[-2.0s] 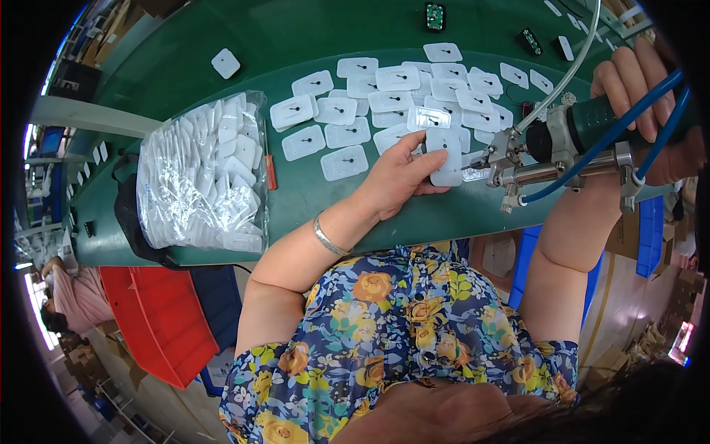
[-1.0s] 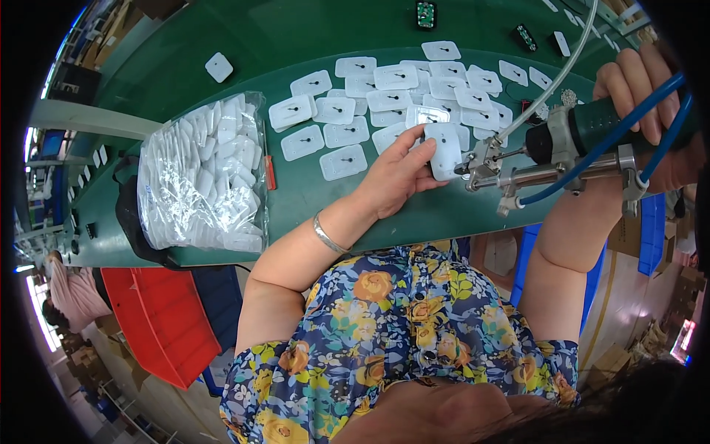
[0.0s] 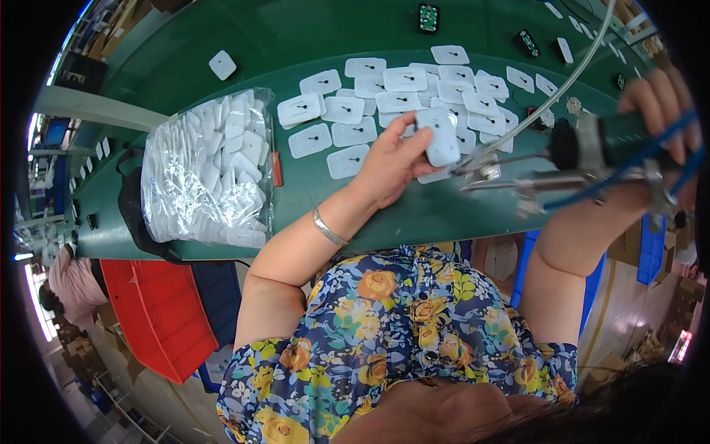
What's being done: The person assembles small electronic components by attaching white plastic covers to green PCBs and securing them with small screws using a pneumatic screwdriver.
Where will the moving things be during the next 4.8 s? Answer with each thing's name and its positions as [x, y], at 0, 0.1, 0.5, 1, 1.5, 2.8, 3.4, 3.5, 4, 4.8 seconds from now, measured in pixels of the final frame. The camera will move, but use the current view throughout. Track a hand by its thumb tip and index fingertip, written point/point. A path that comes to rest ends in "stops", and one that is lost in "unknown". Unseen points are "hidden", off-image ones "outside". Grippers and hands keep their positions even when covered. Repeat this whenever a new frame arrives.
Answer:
pneumatic screwdriver: [599, 144] [607, 153] [600, 137] [627, 89] stops
black device with white cover: [437, 137] [423, 134] [400, 142] [307, 29] hidden [245, 34] stops
black housing with green PCB: [428, 18] [428, 18] [428, 18] [428, 18] hidden [335, 40] [317, 36] [305, 32] [304, 103] [382, 110]
white plastic cover: hidden hidden hidden outside outside outside [373, 15] [365, 17] [353, 87] [408, 119]
left hand: [433, 133]/[439, 121] [419, 128]/[426, 113] [401, 136]/[406, 112] [318, 23]/[308, 22] [319, 17]/[307, 7] [319, 31]/[352, 31] [304, 30]/[338, 30] [291, 25]/[323, 29] [293, 79]/[331, 89] [395, 135]/[365, 81]

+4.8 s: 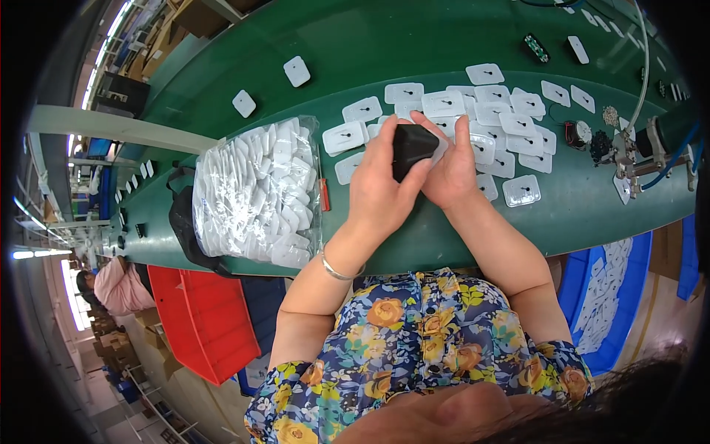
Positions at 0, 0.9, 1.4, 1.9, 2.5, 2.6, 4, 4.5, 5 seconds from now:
pneumatic screwdriver: [659, 139] [659, 139] [659, 139] [605, 127] [555, 156] [554, 157] [573, 162] [584, 158] [577, 164]
black housing with green PCB: [414, 150] [414, 154] [443, 173] [466, 192] [473, 199] [473, 199] [450, 226] [450, 226] [457, 212]
white plastic cover: [439, 148] [443, 163] [445, 173] [466, 192] [473, 201] [473, 201] [449, 231] [449, 231] [460, 222]
left hand: [428, 165]/[398, 120] [425, 173]/[404, 124] [443, 179]/[448, 147] [469, 191]/[469, 166] [479, 200]/[481, 174] [479, 200]/[481, 174] [479, 183]/[490, 190] [459, 199]/[447, 170] [471, 216]/[465, 187]

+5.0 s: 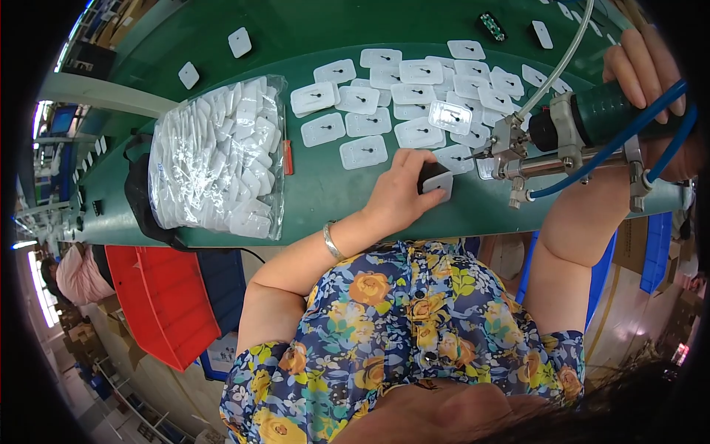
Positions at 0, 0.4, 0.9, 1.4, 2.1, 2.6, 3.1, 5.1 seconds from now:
pneumatic screwdriver: [572, 124] [564, 126] [561, 125] [553, 130] [570, 135] [560, 140] hidden [645, 97]
black housing with green PCB: [433, 179] [446, 181] [446, 179] [448, 176] [434, 156] [442, 155] [429, 156] [285, 29]
white plastic cover: [438, 186] [450, 180] [450, 180] [452, 175] [436, 155] [446, 153] [433, 154] [287, 25]
left hand: [444, 190]/[438, 159] [459, 181]/[457, 159] [464, 178]/[459, 163] [465, 176]/[460, 162] [444, 154]/[446, 132] [451, 151]/[453, 133] [440, 152]/[440, 135] [303, 24]/[298, 21]
right hand: [677, 88]/[675, 103] [681, 117]/[675, 123] [685, 133]/[680, 141] unknown

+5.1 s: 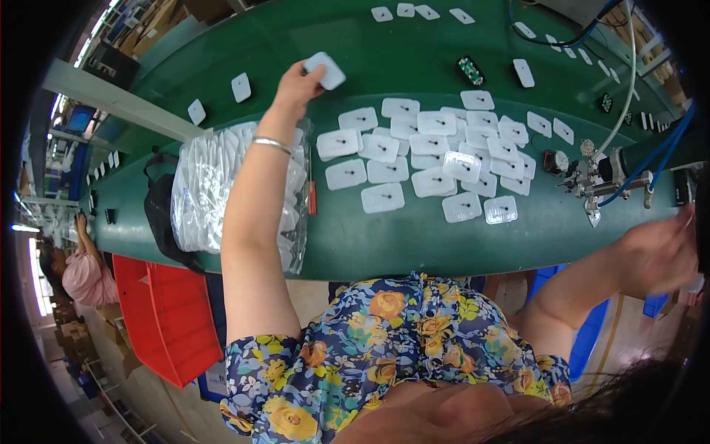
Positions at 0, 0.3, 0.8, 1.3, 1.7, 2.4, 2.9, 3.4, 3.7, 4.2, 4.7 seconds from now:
black housing with green PCB: [323, 73] [295, 76] [271, 73] stops
white plastic cover: [325, 70] [296, 74] [271, 72] stops
black housing with green PCB: [470, 71] [470, 71] [448, 61] [319, 58] [307, 78] [318, 76] [329, 152] [391, 198] [386, 199] [429, 227] [428, 229]
white plastic cover: [382, 14] [382, 14] [382, 14] [382, 14] [394, 22] [375, 69] [383, 162] [427, 216] [425, 226] [444, 231] [442, 215]
left hand: [335, 67]/[330, 62] [303, 74]/[294, 72] [376, 35]/[374, 47] [301, 49]/[327, 47] [296, 56]/[322, 67] [309, 54]/[334, 62] [316, 131]/[340, 130] [375, 177]/[400, 177] [399, 208]/[388, 169] [429, 252]/[450, 210] [414, 248]/[444, 209]

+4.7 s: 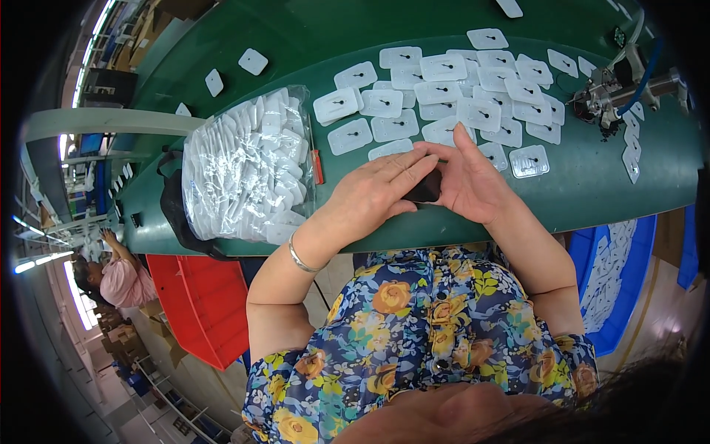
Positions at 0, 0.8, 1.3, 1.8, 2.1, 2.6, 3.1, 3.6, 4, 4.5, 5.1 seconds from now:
black housing with green PCB: [423, 185] [425, 144] [451, 161] [437, 170] [436, 173] [440, 174] [444, 177] [441, 185] [440, 185] [449, 187] [449, 185]
white plastic cover: [435, 169] [427, 141] [454, 160] [442, 167] [437, 167] [441, 164] [448, 165] [446, 177] [444, 179] [455, 173] [455, 165]
white plastic cover: outside outside outside outside outside outside [370, 3] [378, 10] [437, 86] [430, 86] [430, 86]
left hand: [415, 207]/[437, 162] [429, 152]/[426, 107] [458, 164]/[453, 124] [368, 14]/[351, 3] outside [393, 2]/outside [369, 3]/outside [369, 31]/[376, 8] [419, 107]/[432, 83] outside [347, 8]/outside
right hand: [465, 126]/[416, 149] [446, 143]/[428, 129] [464, 146]/[445, 138] [452, 151]/[431, 146] [447, 171]/[429, 164] [453, 171]/[429, 165] [458, 178]/[431, 167] [451, 186]/[430, 175] [447, 186]/[428, 176] [462, 190]/[434, 179] [464, 187]/[433, 179]

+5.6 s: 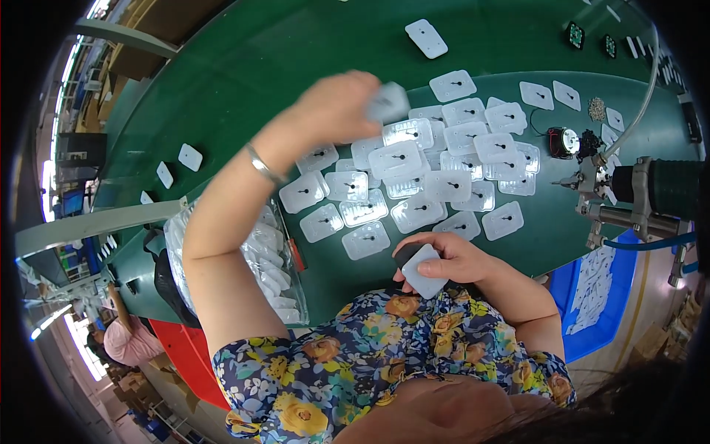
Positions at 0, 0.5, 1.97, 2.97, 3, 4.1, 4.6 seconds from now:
pneumatic screwdriver: [643, 186] [643, 186] [643, 186] [643, 186] [643, 186] [574, 228] [564, 232]
black housing with green PCB: [417, 265] [424, 263] [422, 262] [466, 259] [465, 260] [441, 252] [450, 253]
white plastic cover: [425, 271] [431, 269] [429, 267] [470, 259] [468, 260] [443, 251] [454, 252]
white plastic cover: [387, 103] [448, 154] stops
white plastic cover: outside outside [327, 34] hidden hidden hidden hidden
left hand: [372, 124]/[372, 92] [419, 86]/[414, 72] [326, 54]/[320, 38] [477, 281]/[485, 230] [474, 280]/[481, 228] [454, 254]/[456, 229] [463, 255]/[468, 232]
right hand: [424, 270]/[402, 256] [432, 267]/[410, 254] [430, 268]/[405, 254] [479, 245]/[467, 213] [477, 248]/[465, 214] [681, 283]/[687, 280] [674, 287]/[685, 291]

